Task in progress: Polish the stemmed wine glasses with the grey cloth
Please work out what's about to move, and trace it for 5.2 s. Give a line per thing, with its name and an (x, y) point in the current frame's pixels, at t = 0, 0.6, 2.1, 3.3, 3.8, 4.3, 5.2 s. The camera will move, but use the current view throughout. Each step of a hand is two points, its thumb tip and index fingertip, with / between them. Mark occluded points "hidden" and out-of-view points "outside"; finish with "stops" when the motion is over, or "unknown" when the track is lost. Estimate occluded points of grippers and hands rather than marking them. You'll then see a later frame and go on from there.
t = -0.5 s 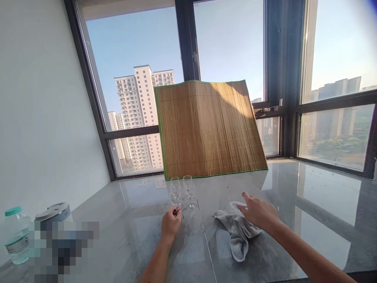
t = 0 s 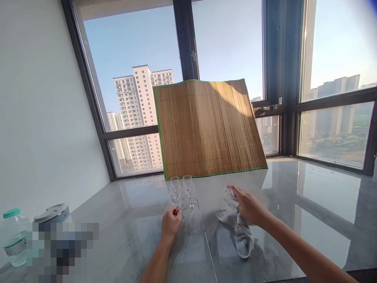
grey cloth: (237, 222) (236, 230) (202, 208) (197, 213) (197, 211) (196, 213) (200, 214)
left hand: (179, 209)/(180, 208) (179, 210)/(180, 209) (201, 219)/(197, 208) (190, 221)/(197, 216) (197, 220)/(197, 210) (190, 222)/(193, 203) (195, 224)/(202, 213)
right hand: (242, 204)/(226, 187) (234, 220)/(229, 199) (205, 209)/(204, 203) (195, 208)/(192, 205) (199, 204)/(197, 197) (205, 218)/(194, 202) (206, 220)/(197, 208)

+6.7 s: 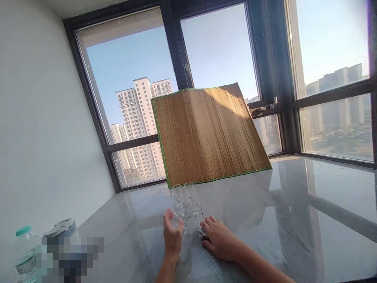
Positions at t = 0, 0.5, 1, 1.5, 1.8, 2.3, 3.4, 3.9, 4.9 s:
grey cloth: (203, 232) (204, 227) (208, 220) (212, 202) (219, 201) (212, 204) (215, 208) (214, 208) (217, 203)
clear stemmed wine glass: (181, 216) (182, 213) (186, 210) (192, 211) (204, 204) (203, 210) (202, 208) (203, 208) (207, 213)
left hand: (179, 218)/(171, 209) (185, 216)/(184, 212) (186, 217)/(183, 211) (191, 220)/(190, 213) (200, 212)/(200, 205) (203, 219)/(205, 214) (199, 216)/(201, 216) (200, 218)/(202, 216) (203, 221)/(206, 216)
right hand: (205, 241)/(201, 230) (212, 233)/(199, 213) (214, 228)/(220, 191) (213, 205)/(213, 192) (218, 202)/(218, 190) (219, 206)/(212, 195) (218, 214)/(214, 197) (219, 215)/(209, 201) (220, 207)/(214, 196)

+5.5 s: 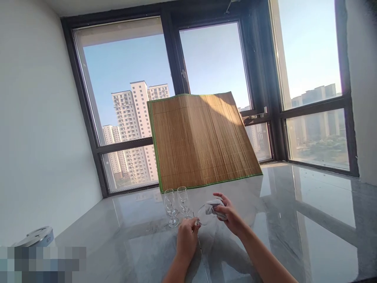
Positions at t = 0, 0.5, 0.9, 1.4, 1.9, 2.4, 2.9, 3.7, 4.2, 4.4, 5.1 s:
grey cloth: (216, 209) (229, 201) (226, 200) (209, 210) (209, 208) (210, 209) (210, 208) (216, 205) (237, 195) (238, 195) (212, 206)
clear stemmed wine glass: (204, 215) (209, 204) (215, 192) stops
clear stemmed wine glass: hidden (171, 212) (171, 212) (171, 212) (184, 211) (199, 210) (198, 209) (206, 211) (208, 214) (211, 215) (221, 203)
left hand: (198, 224)/(200, 224) (212, 208)/(213, 216) (217, 203)/(217, 200) (163, 210)/(160, 211) unknown
right hand: (216, 207)/(214, 195) (230, 202)/(234, 194) (229, 203)/(232, 188) (209, 214)/(210, 194) (211, 211)/(208, 192) (210, 211)/(211, 194) (209, 213)/(208, 194) (216, 206)/(213, 192) (231, 192)/(243, 188) (233, 192)/(244, 188) (215, 209)/(213, 195)

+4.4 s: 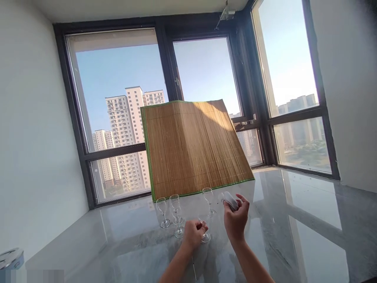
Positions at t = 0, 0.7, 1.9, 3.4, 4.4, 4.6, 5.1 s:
grey cloth: (230, 202) (204, 214) (195, 225) (180, 250) (192, 223) (191, 222) (189, 228)
clear stemmed wine glass: (204, 224) (214, 212) stops
clear stemmed wine glass: (178, 220) (178, 220) (186, 228) (191, 202) stops
left hand: (207, 225)/(206, 232) (169, 224)/(167, 224) (177, 233)/(182, 232) (157, 225)/(161, 223) (169, 230)/(170, 225) (166, 226)/(168, 227) (167, 221)/(160, 214)
right hand: (225, 199)/(236, 195) (208, 218)/(206, 203) (197, 228)/(194, 212) (190, 258)/(175, 240) (201, 228)/(193, 213) (201, 226)/(193, 210) (196, 231)/(189, 207)

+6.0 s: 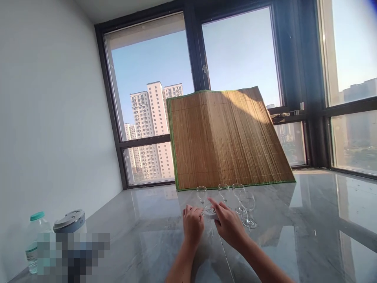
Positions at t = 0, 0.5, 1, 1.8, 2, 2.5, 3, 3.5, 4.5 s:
grey cloth: (211, 212) (222, 212) (224, 213) (221, 205) (221, 210) (221, 212) (219, 220) (223, 222) (236, 196)
clear stemmed wine glass: (206, 212) (210, 212) (209, 208) (209, 210) (209, 209) (211, 214) (212, 216) (212, 216) (227, 208)
left hand: (200, 216)/(205, 213) (201, 214)/(206, 210) (197, 212)/(202, 207) (197, 215)/(203, 212) (196, 213)/(202, 209) (198, 215)/(205, 213) (200, 215)/(206, 213) (199, 214)/(206, 213) (226, 220)/(223, 213)
right hand: (220, 220)/(208, 199) (229, 215)/(220, 197) (235, 224)/(225, 201) (224, 210)/(222, 195) (227, 216)/(221, 196) (222, 213)/(218, 199) (223, 214)/(223, 204) (220, 218)/(220, 211) (240, 198)/(241, 189)

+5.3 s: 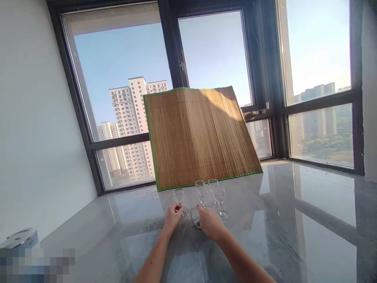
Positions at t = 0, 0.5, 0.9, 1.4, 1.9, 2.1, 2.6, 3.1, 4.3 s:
grey cloth: (197, 221) (181, 220) (185, 214) (192, 216) (241, 201) (235, 202) (236, 204) stops
clear stemmed wine glass: (180, 202) (172, 208) (180, 223) (182, 218) (180, 213) (191, 225) (209, 214) (210, 214) (168, 201)
left hand: (186, 206)/(184, 208) (165, 217)/(169, 214) (171, 223)/(178, 226) (169, 224)/(176, 224) (182, 220)/(183, 223) (195, 225)/(194, 234) (216, 222)/(214, 220) (214, 229)/(211, 225) (173, 210)/(172, 213)
right hand: (204, 219)/(198, 209) (186, 219)/(178, 208) (190, 214)/(183, 206) (189, 216)/(189, 204) (240, 196)/(242, 188) (239, 201)/(237, 192) stops

